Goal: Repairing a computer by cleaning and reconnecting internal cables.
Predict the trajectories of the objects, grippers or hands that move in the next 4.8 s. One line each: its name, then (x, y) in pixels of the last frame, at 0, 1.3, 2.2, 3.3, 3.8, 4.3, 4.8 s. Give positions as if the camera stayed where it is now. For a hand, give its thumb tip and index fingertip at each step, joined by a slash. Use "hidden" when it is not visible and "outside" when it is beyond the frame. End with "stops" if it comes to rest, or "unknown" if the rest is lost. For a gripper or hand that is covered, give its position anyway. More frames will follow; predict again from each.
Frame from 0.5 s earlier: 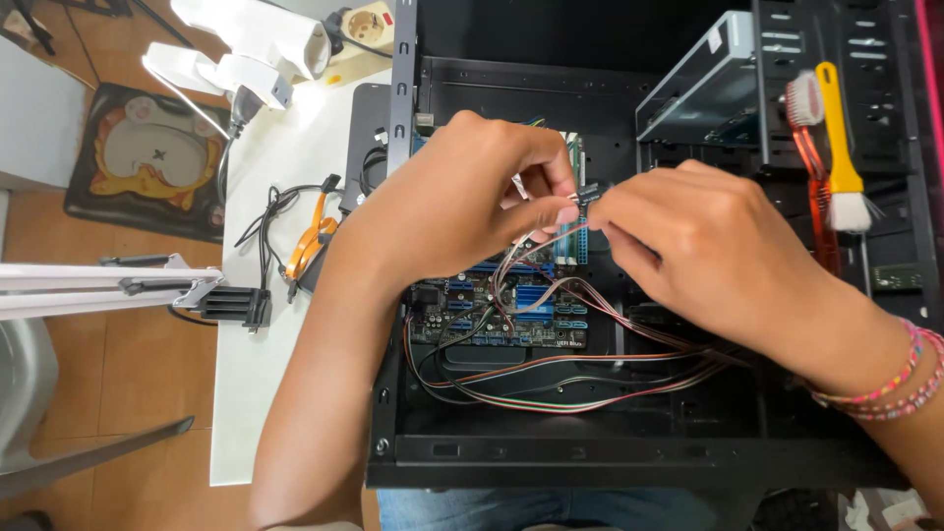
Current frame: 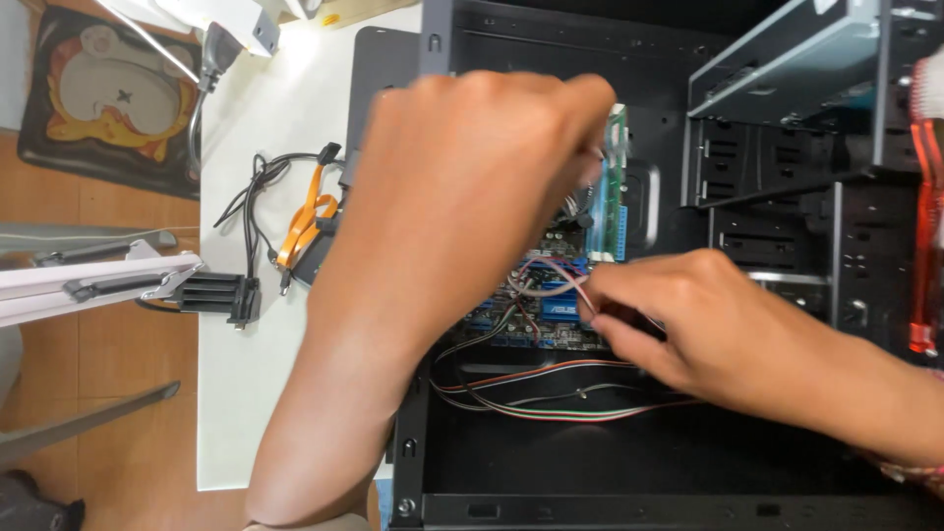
bundle of thin multicolored front-panel wires: (558, 271) (554, 327) (548, 325) (542, 318) (574, 300) (597, 280) (602, 260)
left hand: (580, 159)/(554, 148) (547, 207)/(524, 210) (560, 213)/(533, 210) (567, 209)/(545, 207) (560, 237)/(560, 228) (572, 256)/(566, 237) (585, 232)/(570, 221)
right hand: (600, 333)/(602, 313) (572, 347)/(572, 335) (561, 347)/(564, 318) (564, 358)/(571, 342) (588, 306)/(615, 273) (615, 259)/(620, 227) (634, 243)/(635, 213)

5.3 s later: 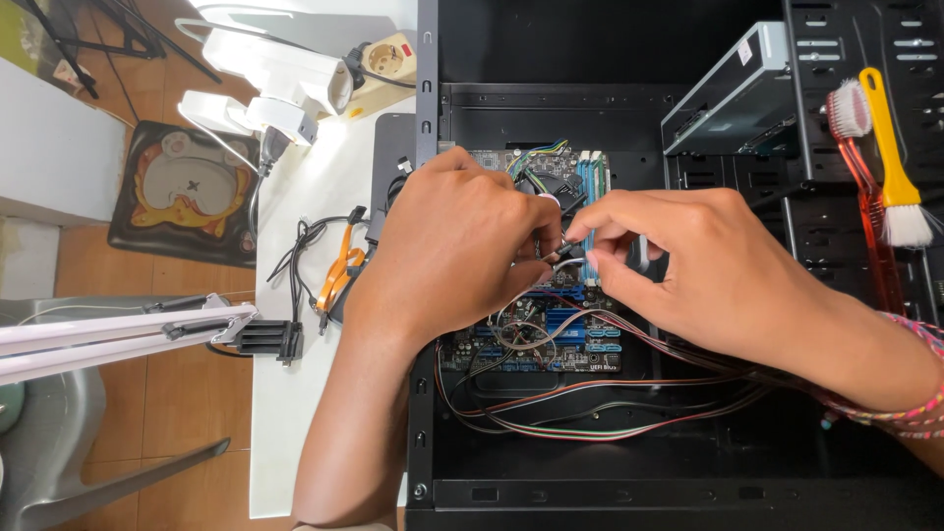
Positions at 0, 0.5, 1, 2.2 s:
bundle of thin multicolored front-panel wires: (552, 270) (556, 299) (563, 302) (539, 320)
left hand: (541, 268)/(532, 252) (554, 262)/(534, 244) (549, 291)/(543, 276) (521, 255)/(531, 262)
right hand: (598, 263)/(579, 235) (596, 302)/(588, 287) (600, 259)/(592, 241) (590, 351)/(569, 336)

